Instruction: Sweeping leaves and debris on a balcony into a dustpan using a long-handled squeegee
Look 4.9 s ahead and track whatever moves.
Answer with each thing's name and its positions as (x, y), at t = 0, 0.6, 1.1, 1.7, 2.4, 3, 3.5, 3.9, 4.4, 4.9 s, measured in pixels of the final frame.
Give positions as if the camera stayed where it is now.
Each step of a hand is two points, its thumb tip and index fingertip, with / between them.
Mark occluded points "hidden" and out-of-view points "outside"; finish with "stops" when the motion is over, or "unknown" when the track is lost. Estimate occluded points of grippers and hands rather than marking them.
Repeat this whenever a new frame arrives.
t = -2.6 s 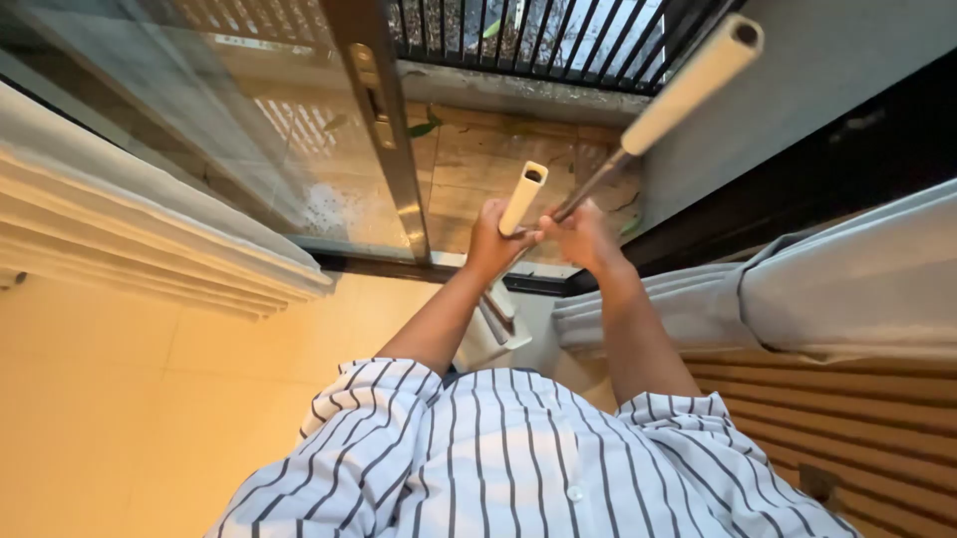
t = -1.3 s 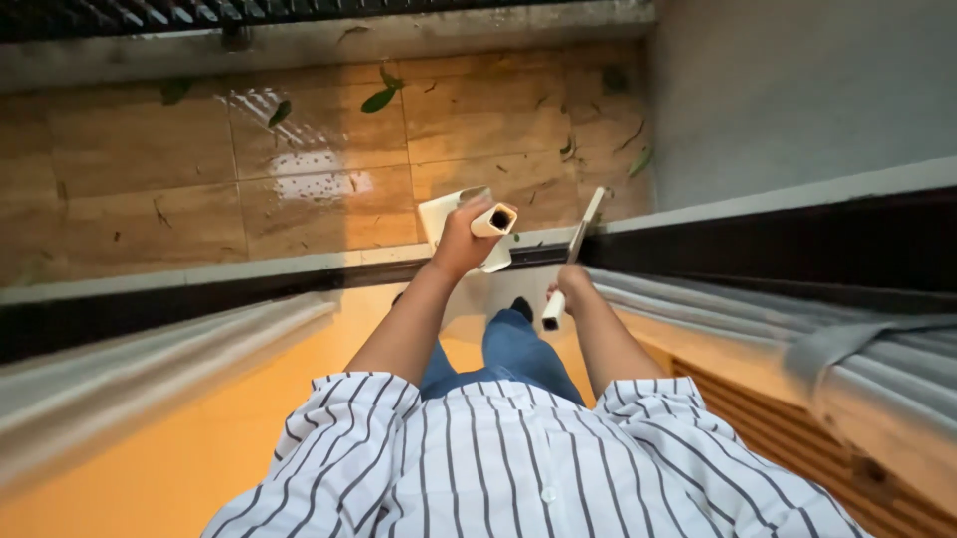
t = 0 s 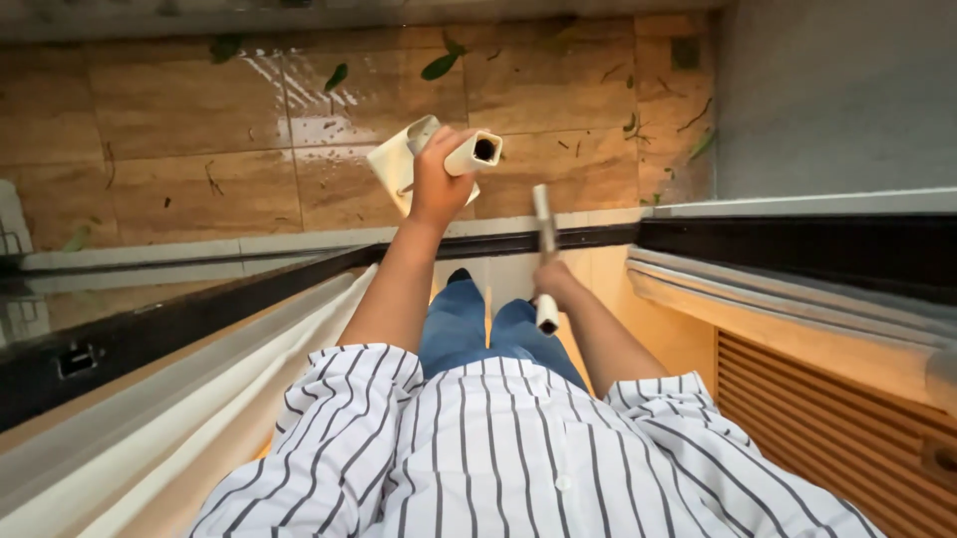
cream long-handled dustpan: (414, 164) (423, 165) (455, 154) (507, 113) (525, 136) (546, 144) (591, 146) (640, 153) (699, 119) (683, 100)
long-handled squeegee broom: (547, 251) (491, 256) (485, 248) (531, 246) (547, 250) (564, 268) (615, 250) (687, 219) (739, 167) (717, 194)
left hand: (471, 159)/(486, 132) (420, 108)/(424, 91) (439, 106)/(446, 92) (474, 81)/(487, 57) (499, 90)/(516, 77) (532, 95)/(550, 82) (564, 106)/(586, 91) (634, 108)/(656, 98) (670, 106)/(689, 103) (667, 85)/(687, 82)
right hand: (544, 278)/(541, 274) (509, 283)/(512, 274) (497, 268)/(501, 272) (549, 277)/(545, 277) (570, 294)/(559, 280) (593, 310)/(582, 306) (616, 287)/(618, 284) (668, 257)/(667, 253) (716, 199)/(711, 203) (691, 230)/(696, 228)

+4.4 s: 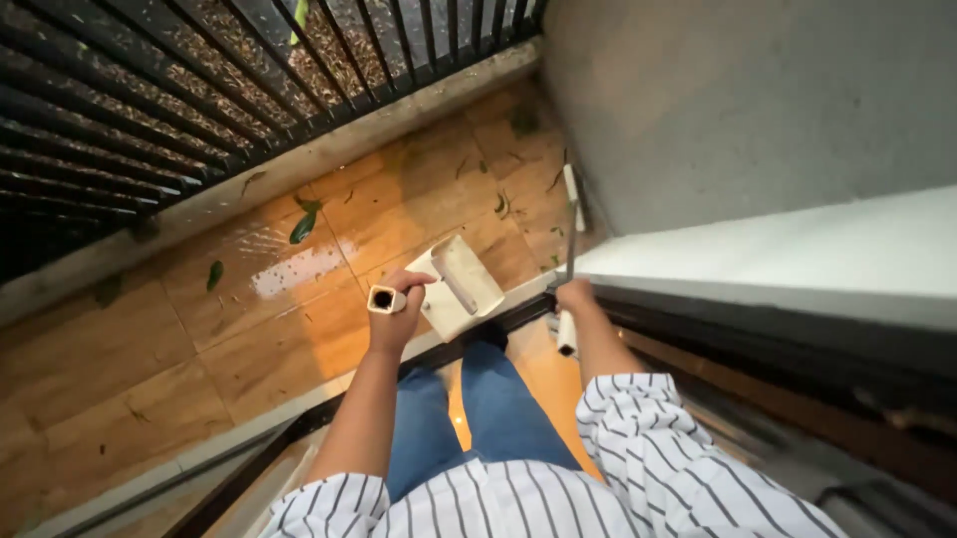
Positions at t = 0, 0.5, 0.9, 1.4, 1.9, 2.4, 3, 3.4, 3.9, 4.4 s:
cream long-handled dustpan: (453, 287) (427, 279) (394, 280) (391, 281) (379, 273) (414, 247) (424, 197) (412, 189) (416, 173) (432, 182)
long-handled squeegee broom: (571, 254) (573, 275) (527, 264) (497, 274) (522, 239) (556, 209) (546, 185) (507, 192) (513, 186) (528, 183)
light green leaf: (573, 199) (573, 199) (573, 199) (573, 199) (513, 186) (376, 172) stops
left hand: (420, 286)/(434, 280) (408, 270)/(421, 264) (394, 260)/(403, 253) (382, 261)/(394, 256) (363, 274)/(374, 266) (405, 251)/(414, 239) (429, 208)/(436, 197) (413, 204)/(421, 194) (412, 197)/(419, 187) (426, 202)/(434, 193)
right hand: (561, 294)/(563, 295) (562, 321)/(569, 314) (536, 300)/(533, 289) (514, 316)/(507, 321) (507, 264)/(506, 268) (554, 254)/(559, 242) (559, 219)/(555, 225) (516, 222)/(520, 219) (511, 223)/(515, 218) (521, 230)/(521, 222)

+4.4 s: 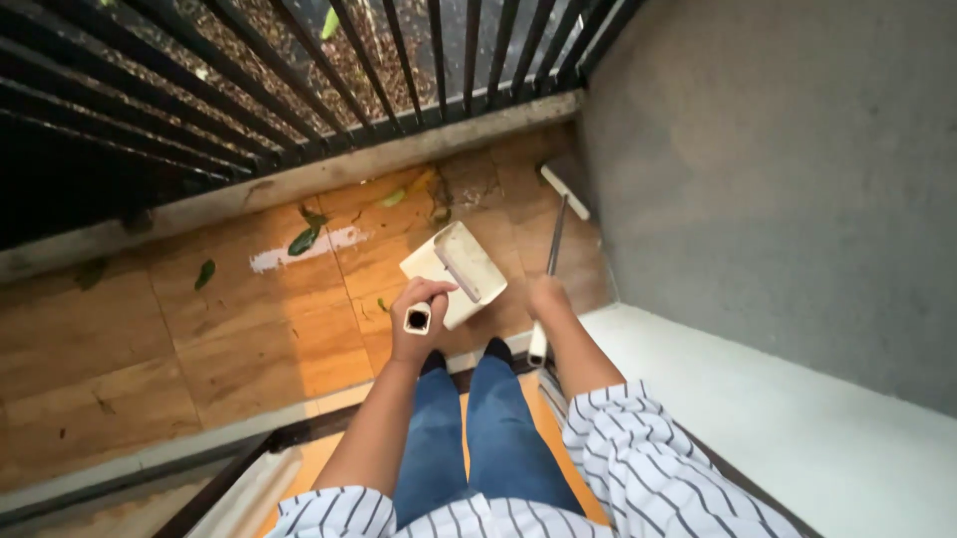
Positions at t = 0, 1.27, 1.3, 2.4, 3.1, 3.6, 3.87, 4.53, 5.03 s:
cream long-handled dustpan: (455, 273) (434, 278) (433, 276) (345, 338) (213, 436) (204, 464) (186, 493) outside outside
long-handled squeegee broom: (553, 257) (553, 221) (552, 220) (530, 260) (480, 328) (442, 348) (426, 374) (330, 438) (369, 377)
left hand: (444, 293)/(455, 288) (425, 302)/(437, 297) (425, 302)/(436, 297) (331, 346)/(336, 336) (216, 429)/(215, 425) (216, 458)/(212, 454) (179, 483)/(174, 479) outside outside
right hand: (537, 306)/(538, 296) (541, 263)/(556, 252) (538, 260)/(553, 248) (533, 307)/(539, 296) (467, 369)/(481, 360) (456, 369)/(462, 397) (430, 421)/(435, 418) (369, 442)/(364, 435) (406, 403)/(410, 402)

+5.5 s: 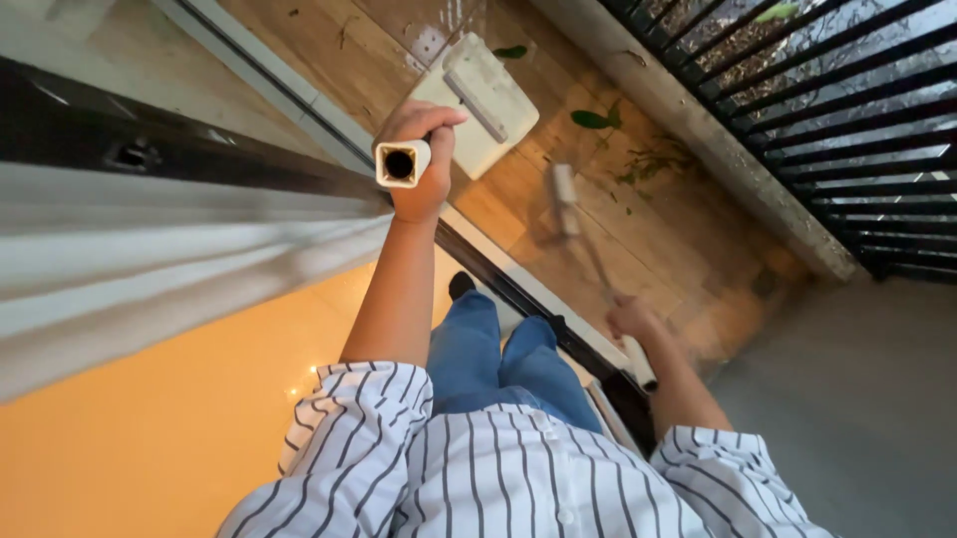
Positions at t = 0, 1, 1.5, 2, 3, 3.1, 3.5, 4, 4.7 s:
cream long-handled dustpan: (473, 108) (443, 56) (498, 97) (511, 101) (510, 106) (500, 100) (442, 36) outside outside
long-handled squeegee broom: (598, 269) (497, 244) (569, 263) (521, 260) (571, 311) (586, 285) (534, 233) (569, 179) (581, 135)
left hand: (439, 120)/(462, 118) (395, 72)/(411, 67) (453, 92)/(468, 86) (469, 88)/(488, 84) (456, 88)/(464, 79) (444, 81)/(451, 73) (367, 18)/(374, 5) outside outside
right hand: (612, 322)/(612, 323) (507, 295)/(508, 278) (575, 322)/(575, 315) (531, 313)/(528, 302) (590, 341)/(588, 332) (594, 332)/(594, 324) (557, 274)/(552, 262) (601, 223)/(601, 220) (608, 168)/(608, 172)

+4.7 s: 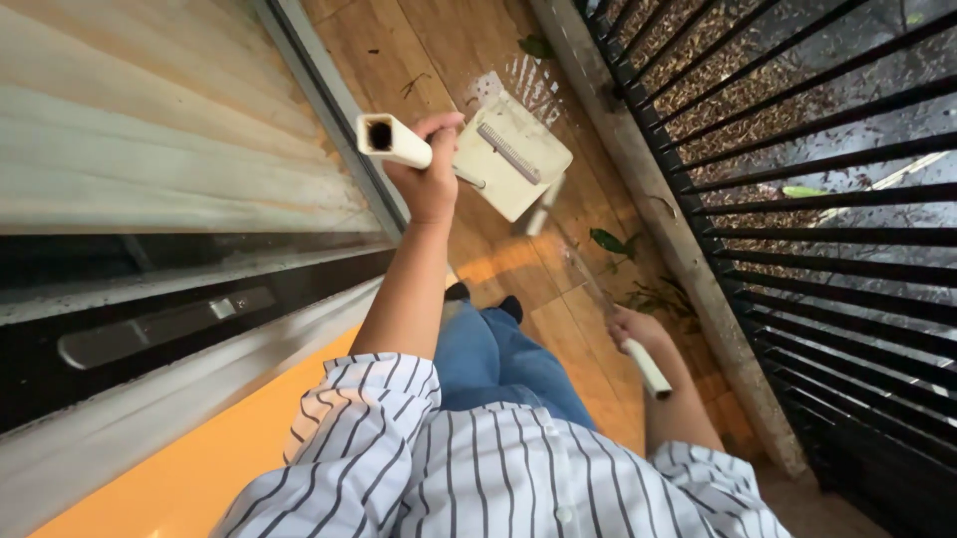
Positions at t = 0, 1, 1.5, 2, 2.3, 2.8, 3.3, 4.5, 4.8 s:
cream long-handled dustpan: (508, 155) (397, 200) (388, 184) (398, 169) (407, 154) (416, 113) (418, 112) (390, 98) (351, 65)
long-handled squeegee broom: (591, 284) (459, 182) (472, 178) (489, 152) (510, 122) (440, 104) (495, 112) (535, 112) (427, 54)
left hand: (452, 131)/(459, 121) (420, 212)/(426, 208) (423, 203)/(429, 198) (427, 174)/(436, 167) (432, 167)/(441, 162) (434, 127)/(441, 119) (422, 117)/(434, 112) (368, 83)/(374, 76) (335, 62)/(339, 53)
right hand: (604, 325)/(603, 327) (491, 202)/(490, 202) (521, 206)/(524, 204) (524, 173)/(520, 170) (541, 149)/(549, 157) (470, 119)/(478, 121) (517, 144)/(525, 158) (575, 148)/(571, 139) (478, 77)/(477, 81)

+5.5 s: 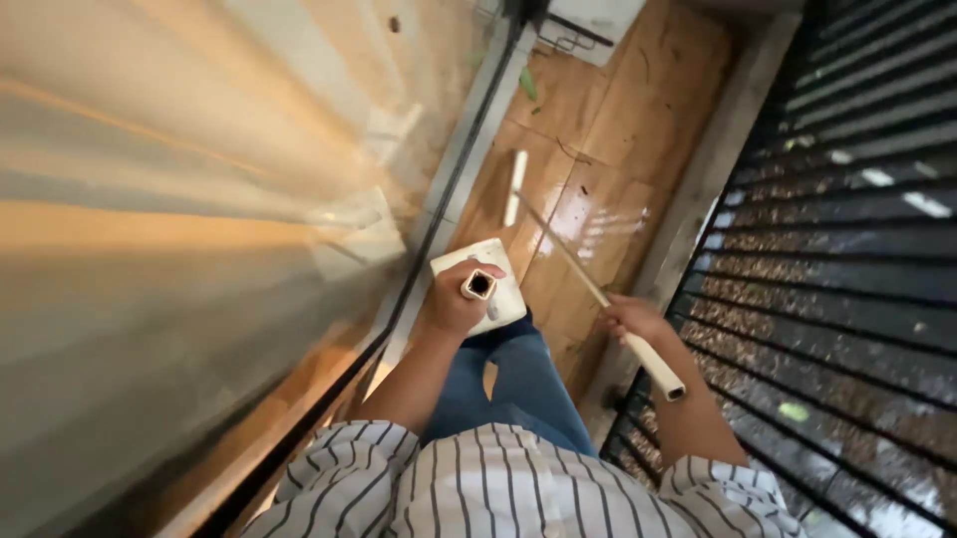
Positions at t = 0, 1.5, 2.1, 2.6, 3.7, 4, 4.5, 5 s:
cream long-handled dustpan: (480, 285) (463, 332) (503, 247) (500, 185) (557, 125) (548, 124) (559, 116) (567, 149)
long-handled squeegee broom: (576, 266) (558, 200) (584, 167) (604, 139) (613, 114) (609, 146) (636, 175) (588, 178)
light green leaf: (528, 85) (528, 85) (528, 85) (528, 85) (581, 77) (601, 74) (635, 80) (688, 90)
left hand: (494, 278)/(503, 275) (496, 326)/(494, 321) (517, 248)/(523, 243) (502, 192)/(511, 188) (534, 144)/(547, 142) (535, 128)/(547, 125) (536, 125)/(549, 125) (544, 129)/(558, 133)
right hand: (598, 313)/(599, 298) (591, 208)/(597, 211) (612, 182)/(625, 191) (629, 177)/(634, 181) (625, 155)/(635, 156) (608, 188)/(615, 193) (637, 224)/(645, 236) (593, 218)/(588, 215)

